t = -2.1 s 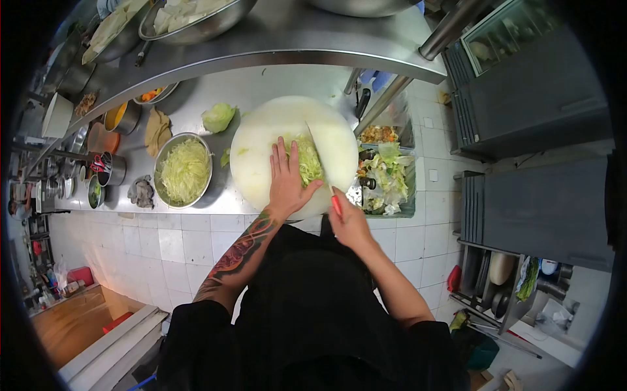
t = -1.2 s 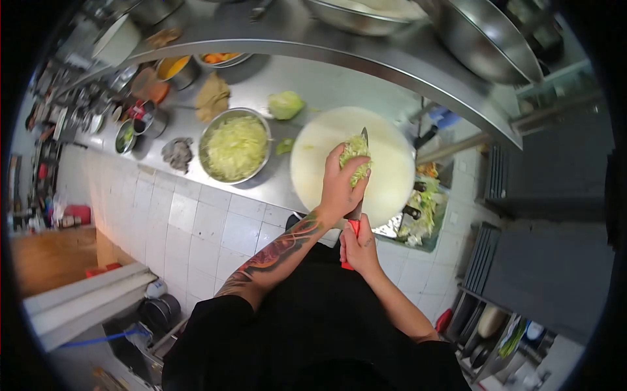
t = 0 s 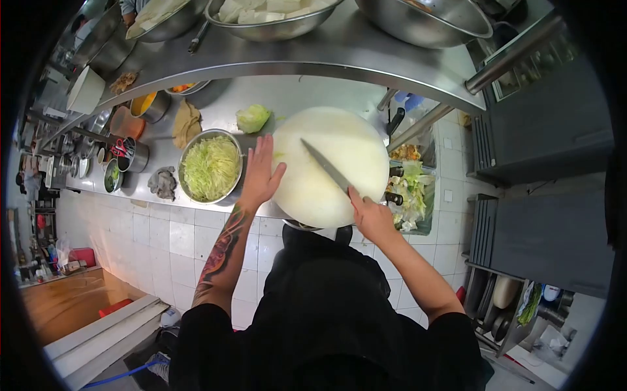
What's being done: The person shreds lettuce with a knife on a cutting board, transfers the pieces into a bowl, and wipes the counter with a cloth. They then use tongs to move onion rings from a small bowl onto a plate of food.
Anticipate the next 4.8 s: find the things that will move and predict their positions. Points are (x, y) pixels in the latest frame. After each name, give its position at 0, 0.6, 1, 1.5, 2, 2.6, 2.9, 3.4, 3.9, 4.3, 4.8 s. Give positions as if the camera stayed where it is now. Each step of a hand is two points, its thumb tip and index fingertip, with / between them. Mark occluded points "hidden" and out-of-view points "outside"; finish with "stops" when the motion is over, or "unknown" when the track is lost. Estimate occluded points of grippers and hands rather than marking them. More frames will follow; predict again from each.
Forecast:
red-handled kitchen knife: (333, 173) (332, 203) (231, 199) (359, 205) (354, 163) (315, 159) (320, 168) (342, 160) (333, 184) (355, 175) (327, 178)
lettuce wedge: (253, 118) (253, 118) (253, 118) (267, 118) (323, 162) (330, 173) (330, 173) (325, 175) (330, 176) stops
left hand: (285, 165)/(270, 135) (334, 180)/(324, 153) (194, 147)/(184, 134) (268, 114)/(249, 107) (311, 163)/(304, 145) (318, 181)/(310, 164) (317, 180)/(309, 166) (316, 178)/(310, 162) (315, 177)/(309, 163) (319, 178)/(311, 165) (322, 182)/(311, 168)
right hand: (357, 203)/(354, 185) (330, 229)/(333, 232) (246, 225)/(255, 226) (358, 235)/(358, 235) (359, 201)/(363, 193) (333, 194)/(338, 189) (337, 208)/(339, 205) (345, 185)/(352, 185) (337, 206)/(344, 206) (355, 209)/(360, 207) (341, 213)/(346, 211)

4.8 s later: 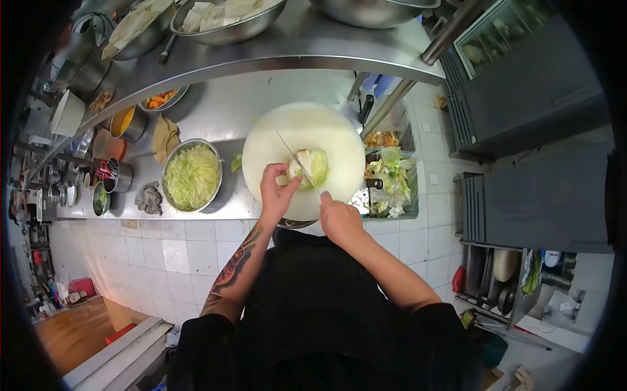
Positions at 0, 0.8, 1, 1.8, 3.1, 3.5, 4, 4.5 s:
red-handled kitchen knife: (304, 170) (347, 183) (362, 186) (357, 184) (363, 169) (347, 174) (357, 167) (358, 172)
pale lettuce core piece: (304, 158) (413, 155) hidden hidden hidden hidden hidden hidden
left hand: (300, 176)/(288, 163) (329, 125)/(313, 101) (304, 177)/(286, 160) (314, 137)/(323, 121) (316, 189)/(314, 173) (316, 192)/(311, 169) (334, 179)/(327, 149) (339, 181)/(334, 146)
right hand: (322, 203)/(327, 200) (349, 212)/(348, 211) (363, 211)/(362, 210) (361, 211)/(365, 212) (366, 199)/(371, 196) (359, 205)/(361, 191) (370, 192)/(374, 188) (368, 201)/(370, 193)

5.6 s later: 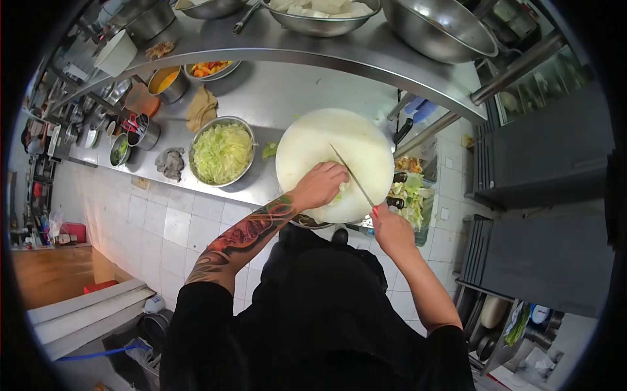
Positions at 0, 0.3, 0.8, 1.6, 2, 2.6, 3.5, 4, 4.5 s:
right hand: (372, 212)/(380, 211) (375, 213)/(383, 213) (368, 210)/(377, 210) (364, 207)/(372, 208) (361, 205)/(370, 206) stops

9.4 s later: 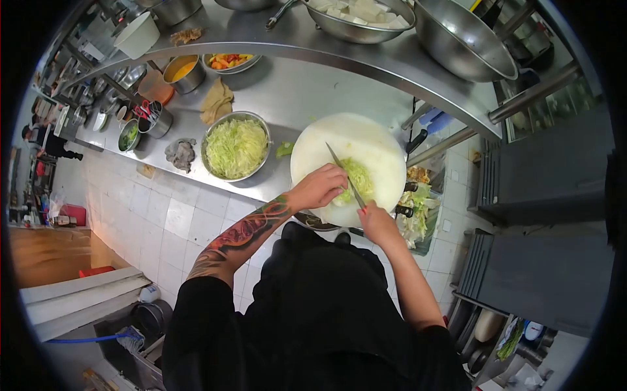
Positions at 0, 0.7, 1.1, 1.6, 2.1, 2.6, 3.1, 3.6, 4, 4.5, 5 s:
red-handled kitchen knife: (349, 181) (350, 179) (353, 180) (351, 186) (348, 179) (359, 187) (359, 189) (356, 186) stops
right hand: (360, 208)/(369, 209) (360, 205)/(370, 206) (365, 209)/(375, 210) (363, 210)/(373, 212) (359, 203)/(368, 206) (374, 217)/(385, 217) (373, 218)/(383, 218) (372, 212)/(382, 213) (365, 214)/(375, 215) stops

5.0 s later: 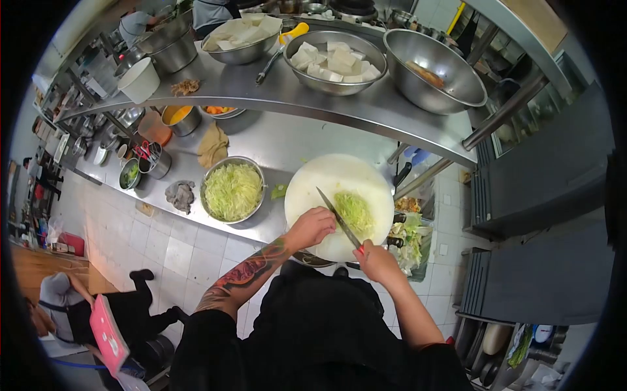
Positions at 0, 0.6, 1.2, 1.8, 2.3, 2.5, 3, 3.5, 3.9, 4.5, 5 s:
left hand: (333, 228)/(332, 226) (325, 246)/(333, 229) (329, 225)/(333, 220) stops
right hand: (354, 247)/(363, 247) (359, 244)/(369, 250) (365, 255)/(375, 255) (358, 246)/(367, 246) (352, 242)/(361, 242) (348, 242)/(357, 241) (357, 247)/(367, 248) (356, 247)/(366, 246) (356, 245)/(366, 243) (357, 249)/(367, 249) (351, 246)/(361, 244)

